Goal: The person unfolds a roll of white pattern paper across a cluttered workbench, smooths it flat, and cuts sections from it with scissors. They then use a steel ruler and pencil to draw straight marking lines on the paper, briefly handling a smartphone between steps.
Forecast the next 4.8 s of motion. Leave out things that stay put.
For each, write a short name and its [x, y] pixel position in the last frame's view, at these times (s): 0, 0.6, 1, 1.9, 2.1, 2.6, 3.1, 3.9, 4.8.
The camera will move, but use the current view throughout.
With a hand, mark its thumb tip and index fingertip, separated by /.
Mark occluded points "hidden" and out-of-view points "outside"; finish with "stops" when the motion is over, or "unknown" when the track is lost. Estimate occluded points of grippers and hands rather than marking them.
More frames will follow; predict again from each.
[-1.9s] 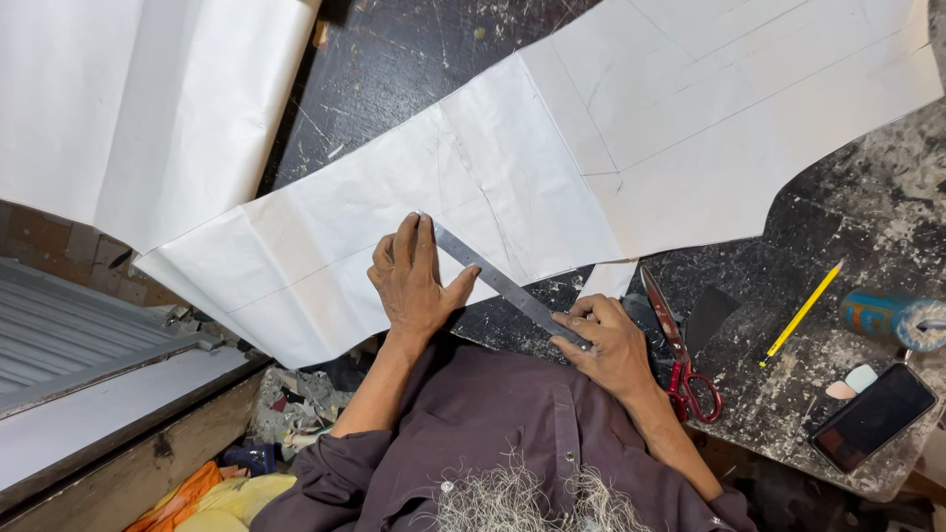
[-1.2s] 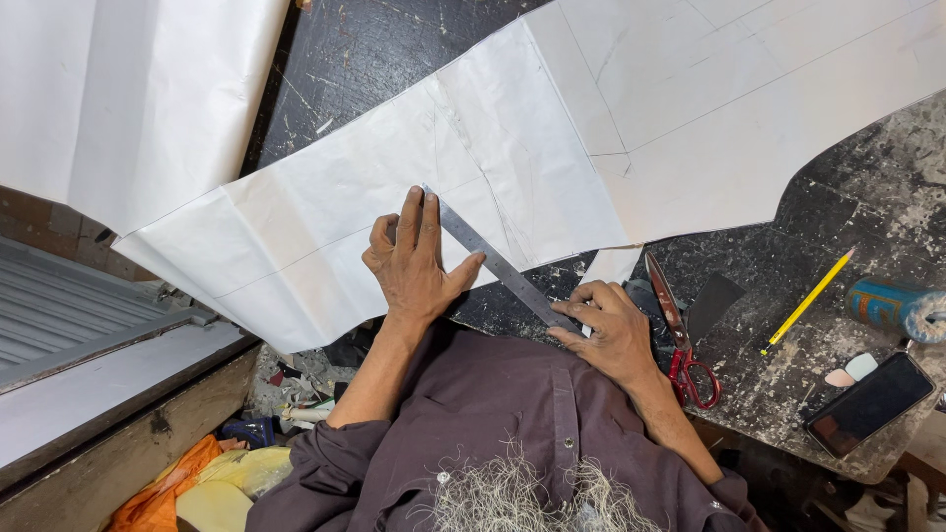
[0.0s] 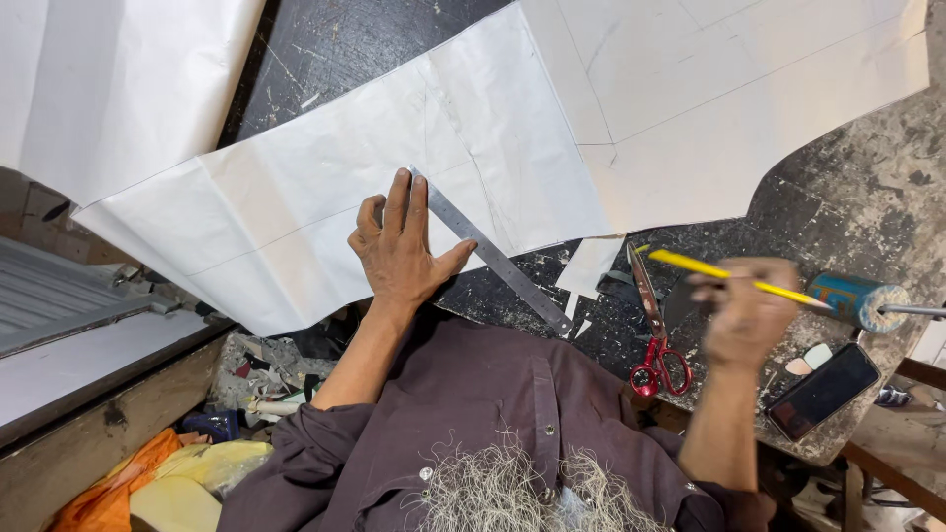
steel ruler: [491, 254] [494, 252] [493, 253] [493, 251] [493, 253] [491, 252] [489, 254] [476, 265] [426, 179]
yellow pencil: [736, 279] [510, 229] [506, 205] [558, 272] [511, 233] [534, 245] [582, 302] [538, 326] [438, 271]
left hand: [471, 246]/[419, 185] [476, 245]/[421, 184] [478, 244]/[421, 181] [479, 245]/[424, 183] [477, 244]/[423, 181] [472, 244]/[418, 181] [462, 243]/[410, 180] [443, 253]/[424, 191] [433, 171]/[420, 103]
right hand: [734, 265]/[731, 266] [504, 217]/[499, 188] [496, 206]/[490, 181] [528, 255]/[528, 253] [488, 225]/[486, 217] [505, 234]/[503, 231] [547, 288]/[546, 271] [515, 330]/[528, 310] [413, 276]/[428, 257]

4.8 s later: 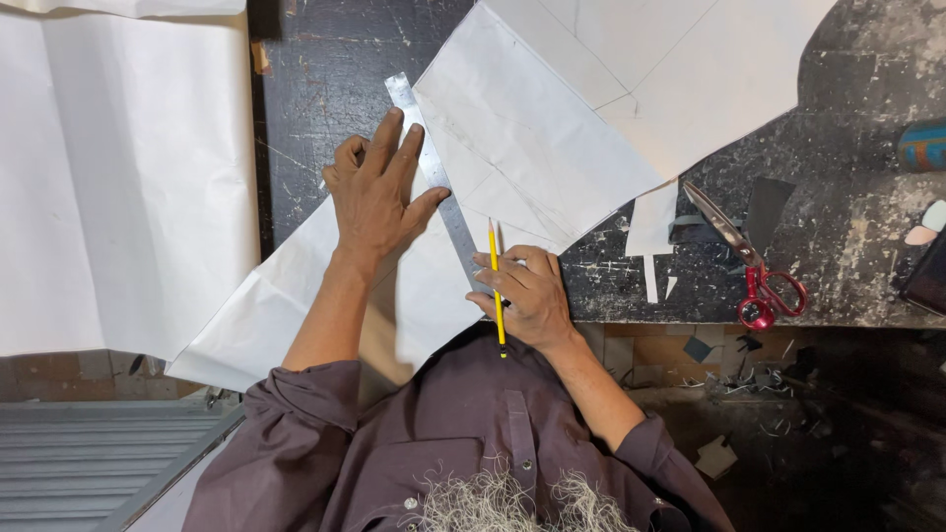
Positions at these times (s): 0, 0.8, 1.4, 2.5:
yellow pencil: [497, 287] [522, 249] [471, 118] [467, 111]
right hand: [473, 301]/[481, 276] [490, 232]/[491, 206] [441, 113]/[440, 102] [439, 117]/[440, 115]

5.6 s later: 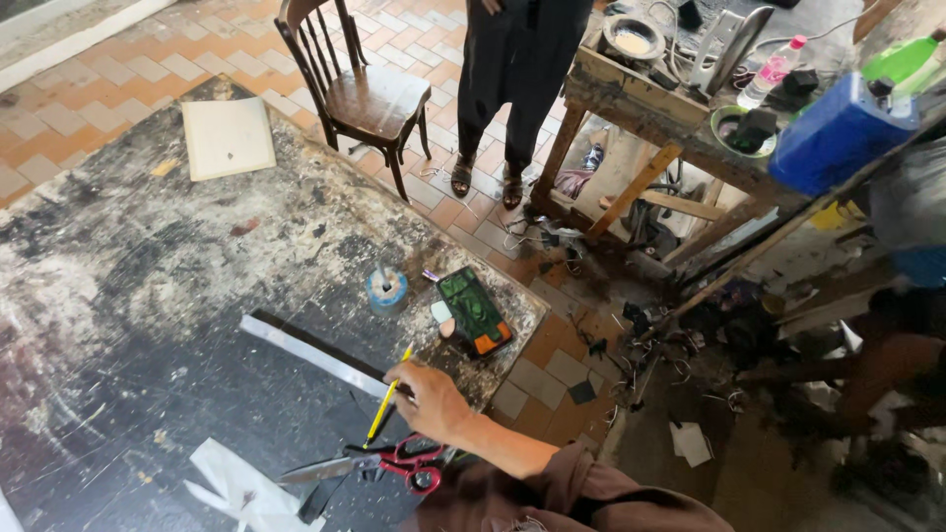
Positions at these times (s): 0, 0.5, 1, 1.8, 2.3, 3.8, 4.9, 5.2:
white paper trouser pattern: [6, 517] [6, 517] [6, 517] [6, 517] [6, 517] [6, 517] outside outside
yellow pencil: [387, 399] [583, 325] [642, 394] [122, 460] [159, 516] [393, 465] [351, 356] [351, 356]
red-handled scissors: [372, 463] [372, 463] [372, 463] [372, 463] [372, 463] [372, 463] [369, 440] [377, 434]
right hand: [397, 396]/[390, 379] [569, 300]/[570, 294] [636, 372]/[627, 369] [55, 507]/[60, 482] outside [369, 513]/[359, 482] [419, 455]/[407, 428] [420, 452]/[417, 429]

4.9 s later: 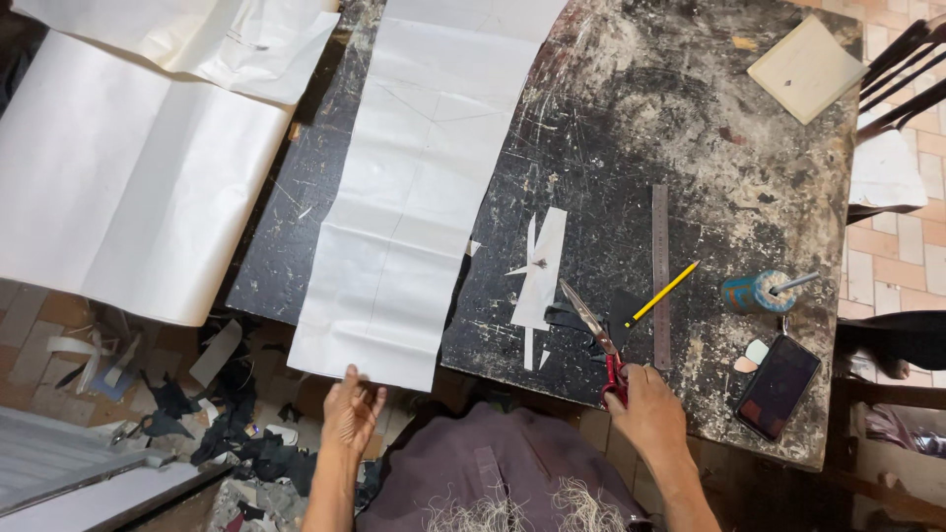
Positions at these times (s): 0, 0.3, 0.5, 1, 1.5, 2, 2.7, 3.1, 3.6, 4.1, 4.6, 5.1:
white paper trouser pattern: [448, 77] [449, 108] [435, 163] [393, 211] [390, 210] [426, 200] stops
red-handled scissors: [605, 344] [612, 349] [621, 366] [566, 337] [525, 308] [556, 317] stops
blue can with metal rod: [758, 291] [758, 291] [758, 291] [758, 291] [758, 291] [758, 291] outside outside outside hidden hidden hidden
left hand: [354, 352]/[361, 363] [363, 400]/[358, 391] [324, 435]/[322, 428] [240, 472]/[194, 496] [336, 328]/[292, 309] [394, 363]/[368, 340] [473, 447]/[493, 433] [514, 490]/[531, 479] [672, 406]/[666, 382] [758, 398]/[767, 354] [731, 397]/[737, 358] [716, 382]/[713, 352]
right hand: [611, 395]/[629, 374] [615, 395]/[630, 384] [605, 398]/[635, 403] [563, 357]/[590, 370] [527, 328]/[558, 333] [729, 325]/[821, 324] outside outside outside unknown

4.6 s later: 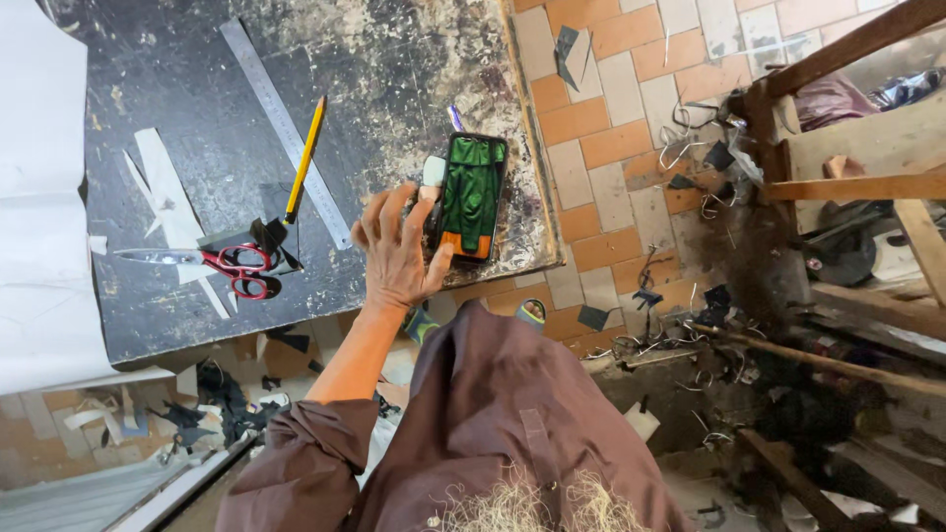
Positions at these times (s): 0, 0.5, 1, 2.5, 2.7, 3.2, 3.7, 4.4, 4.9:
left hand: [453, 244]/[430, 196] [433, 234]/[413, 199] [441, 232]/[426, 199] [72, 289]/[11, 301] [101, 292]/[52, 302] [92, 289]/[74, 302] stops
right hand: [848, 454]/[880, 463] [518, 233]/[520, 222] [523, 203]/[519, 192] [524, 168]/[526, 164] [528, 174]/[531, 160] [504, 234]/[507, 212] [494, 237]/[496, 206] [516, 224]/[529, 188] [518, 219]/[532, 186]

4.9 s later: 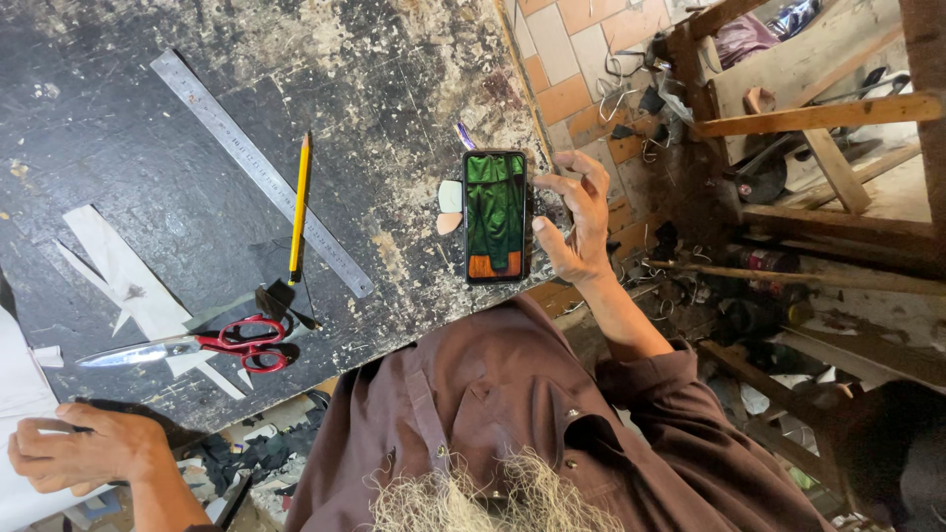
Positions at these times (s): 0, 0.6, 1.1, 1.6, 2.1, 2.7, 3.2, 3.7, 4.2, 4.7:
red-handled scissors: [200, 343] [200, 343] [200, 343] [200, 343] [200, 343] [200, 343] [200, 343] [219, 321] [253, 295] [253, 299]
left hand: [43, 398]/[15, 410] [43, 398]/[16, 412] [44, 398]/[19, 410] [41, 398]/[10, 415] [42, 394]/[9, 410] [52, 417]/[8, 429] [94, 423]/[43, 427] [1, 506]/outside outside outside
right hand: [536, 220]/[540, 183] [537, 220]/[539, 184] [538, 218]/[537, 187] [523, 238]/[524, 219] [528, 223]/[523, 207] [540, 191]/[543, 170] [341, 314]/[336, 308] [283, 339]/[257, 316] [306, 312]/[291, 286] [306, 316]/[291, 289]

